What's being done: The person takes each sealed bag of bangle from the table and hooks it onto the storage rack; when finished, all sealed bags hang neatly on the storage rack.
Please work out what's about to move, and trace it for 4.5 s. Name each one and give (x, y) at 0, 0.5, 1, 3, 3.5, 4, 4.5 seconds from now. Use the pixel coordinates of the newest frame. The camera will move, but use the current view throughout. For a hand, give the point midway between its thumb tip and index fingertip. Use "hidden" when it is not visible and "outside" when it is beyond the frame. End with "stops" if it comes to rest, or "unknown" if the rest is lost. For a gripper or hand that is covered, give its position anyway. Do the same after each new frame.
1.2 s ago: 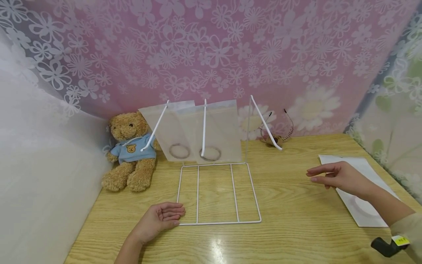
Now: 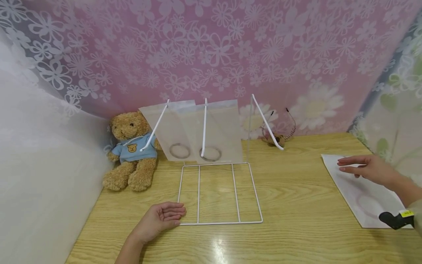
translucent sealed bag with pink bangle: (361, 189) (361, 189) (365, 190) (368, 192) (364, 191) (355, 188) (352, 183)
right hand: (343, 165) (355, 166) (364, 165) (383, 158) (386, 154) (389, 154) (379, 154)

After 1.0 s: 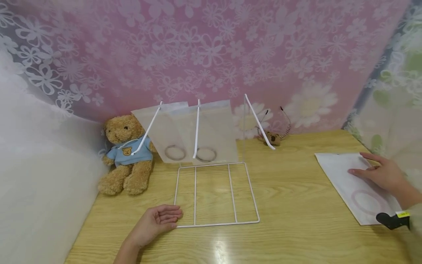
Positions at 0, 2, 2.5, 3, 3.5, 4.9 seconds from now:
translucent sealed bag with pink bangle: (358, 187) (360, 189) (354, 189) (343, 186) (338, 183) (281, 196)
right hand: (359, 162) (377, 154) (379, 150) (381, 150) (372, 150) (321, 141)

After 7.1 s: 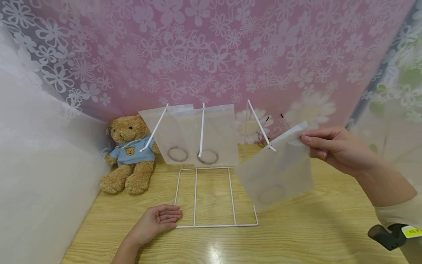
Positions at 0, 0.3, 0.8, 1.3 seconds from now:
translucent sealed bag with pink bangle: (277, 169) (272, 160) (267, 151) hidden
right hand: (307, 139) (301, 133) (293, 125) unknown

